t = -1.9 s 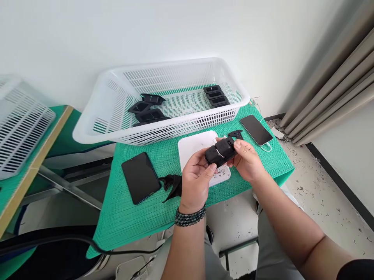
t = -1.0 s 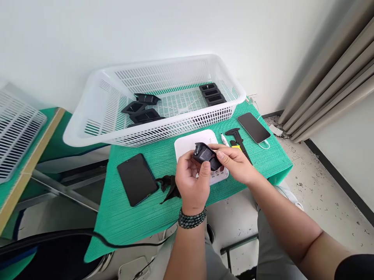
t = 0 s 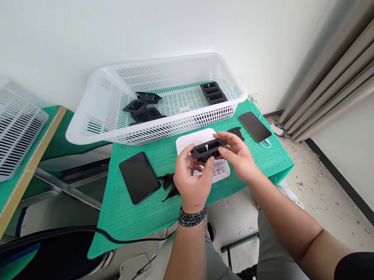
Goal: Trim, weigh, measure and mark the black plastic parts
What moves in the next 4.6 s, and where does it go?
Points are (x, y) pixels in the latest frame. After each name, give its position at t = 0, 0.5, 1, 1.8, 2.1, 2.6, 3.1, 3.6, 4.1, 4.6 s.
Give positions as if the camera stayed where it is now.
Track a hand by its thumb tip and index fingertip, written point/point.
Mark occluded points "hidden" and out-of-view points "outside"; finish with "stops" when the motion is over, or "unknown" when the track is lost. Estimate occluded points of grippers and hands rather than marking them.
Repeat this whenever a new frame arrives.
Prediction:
black plastic part: (209, 149) (203, 147) (202, 149) (201, 149) (201, 149) (202, 148) (197, 149) (202, 178) (204, 191) (216, 180)
yellow and black utility knife: (246, 156) (246, 156) (246, 156) (246, 156) (246, 156) (246, 156) (246, 156) (250, 161) (253, 160) (271, 172)
left hand: (212, 157)/(195, 146) (203, 159)/(195, 145) (201, 158)/(196, 147) (180, 163)/(179, 148) (178, 160)/(180, 150) (191, 161)/(199, 148) (197, 160)/(195, 153) (193, 191)/(184, 179) (189, 204)/(189, 192) (207, 194)/(202, 178)
right hand: (218, 149)/(216, 134) (216, 153)/(213, 133) (211, 160)/(208, 140) (230, 148)/(226, 141) (227, 147)/(225, 144) (214, 155)/(211, 147) (232, 148)/(230, 140) (242, 159)/(245, 148) (246, 153)/(249, 151) (262, 147)/(256, 155)

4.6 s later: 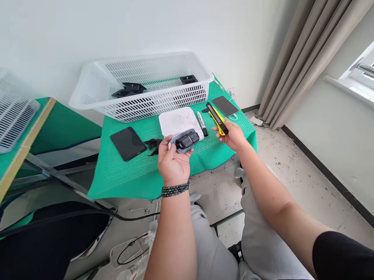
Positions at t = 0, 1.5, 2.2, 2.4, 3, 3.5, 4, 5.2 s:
yellow and black utility knife: (217, 119) (204, 128) (203, 141) (194, 137) (202, 134) (204, 133) (200, 136) (199, 140)
left hand: (175, 143)/(172, 136) (183, 139)/(176, 132) (183, 149)/(174, 139) (178, 146)/(168, 138) (179, 143)/(168, 135) (179, 144)/(168, 135) (176, 146)/(164, 136) (178, 150)/(166, 136)
right hand: (223, 116)/(219, 123) (206, 133)/(208, 134) (204, 141)/(209, 144) (198, 137)/(203, 140) (205, 138)/(207, 140) (206, 136)/(208, 138) (201, 138)/(204, 140) (205, 140)/(206, 142)

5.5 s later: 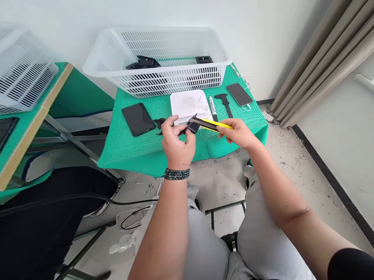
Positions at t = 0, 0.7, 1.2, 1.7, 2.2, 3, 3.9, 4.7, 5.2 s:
black plastic part: (192, 125) (189, 129) (195, 126) (198, 129) (191, 127) (189, 130) (188, 122) (196, 122) (201, 121)
yellow and black utility knife: (213, 125) (211, 123) (213, 117) (207, 116) (211, 122) (212, 124) (209, 120) (220, 115) (223, 111)
left hand: (189, 132)/(178, 116) (183, 132)/(171, 120) (190, 132)/(183, 121) (197, 126)/(195, 122) (191, 125)/(188, 123) (189, 128)/(186, 127) (186, 120)/(189, 122) (195, 125)/(197, 118) (200, 128)/(201, 118)
right hand: (216, 127)/(217, 129) (213, 126)/(214, 128) (212, 117)/(216, 122) (208, 119)/(214, 125) (211, 121)/(218, 129) (212, 123)/(221, 132) (206, 118)/(214, 129) (218, 117)/(224, 125) (221, 112)/(227, 121)

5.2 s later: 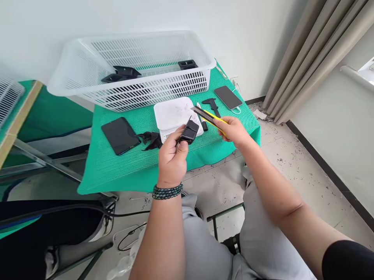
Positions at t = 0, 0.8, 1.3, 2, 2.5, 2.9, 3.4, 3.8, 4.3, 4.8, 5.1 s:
black plastic part: (189, 132) (188, 136) (186, 135) (186, 134) (188, 134) (185, 132) (183, 122) (162, 123) (156, 122) stops
yellow and black utility knife: (211, 119) (199, 124) (204, 127) (211, 121) (215, 120) (215, 124) stops
left hand: (188, 140)/(189, 129) (195, 136)/(191, 133) (193, 136)/(190, 131) (191, 137)/(189, 130) (192, 136)/(192, 133) (190, 134)/(190, 132) (187, 125)/(189, 123) (166, 124)/(168, 123) (159, 124)/(161, 122) stops
right hand: (210, 119)/(217, 128) (198, 127)/(203, 132) (207, 131)/(208, 133) (211, 124)/(215, 129) (214, 120)/(218, 115) (234, 111)/(236, 99) (230, 111)/(233, 91) (224, 104)/(225, 91) (222, 105)/(221, 97) (229, 102)/(227, 96) (234, 96)/(233, 85)

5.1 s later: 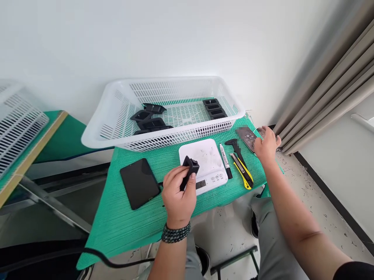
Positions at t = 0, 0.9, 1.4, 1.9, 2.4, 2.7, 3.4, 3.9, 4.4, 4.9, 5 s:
black plastic part: (189, 171) (209, 190) (216, 200) (219, 197) (215, 185) (214, 181) (217, 179) (223, 187) (224, 191) (220, 182) (221, 180)
yellow and black utility knife: (242, 170) (241, 172) (242, 180) (242, 173) (243, 152) (256, 135) (271, 136) (270, 146) (243, 175) (237, 160) (235, 163)
left hand: (193, 173)/(194, 169) (212, 196)/(210, 188) (218, 206)/(217, 199) (221, 203)/(220, 194) (216, 191)/(216, 184) (213, 187)/(216, 179) (217, 183)/(218, 177) (223, 192)/(224, 186) (221, 198)/(223, 191) (219, 189)/(221, 183) (219, 188)/(223, 182)
right hand: (260, 140)/(259, 129) (242, 177)/(245, 174) (239, 186)/(244, 176) (240, 177)/(239, 172) (239, 165)/(245, 163) (252, 147)/(254, 148) (265, 147)/(269, 148) (261, 154)/(264, 152) (241, 182)/(240, 179) (236, 168)/(236, 156) (232, 168)/(234, 154)

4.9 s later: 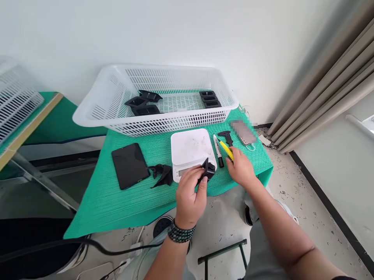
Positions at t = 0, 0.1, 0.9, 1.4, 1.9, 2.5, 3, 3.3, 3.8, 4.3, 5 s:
black plastic part: (207, 170) (209, 168) (155, 150) (154, 151) (156, 151) (157, 149) (158, 150) (159, 150) (160, 149) (158, 150) (156, 151)
yellow and black utility knife: (227, 151) (224, 154) (224, 159) stops
left hand: (205, 177)/(208, 171) (205, 176)/(210, 171) (158, 155)/(159, 163) (156, 156)/(160, 159) (158, 156)/(160, 163) (159, 154)/(159, 165) (159, 155)/(159, 167) (160, 155)/(159, 166) (161, 153)/(159, 165) (159, 154)/(159, 165) (158, 155)/(159, 159)
right hand: (226, 159)/(228, 149) (222, 160)/(226, 146) (253, 138)/(249, 126) (252, 140)/(246, 133) (256, 134)/(255, 129) (251, 137)/(252, 134) (251, 135)/(250, 131) (247, 140)/(242, 135) (250, 140)/(243, 133) (252, 140)/(245, 136) (253, 136)/(249, 128)

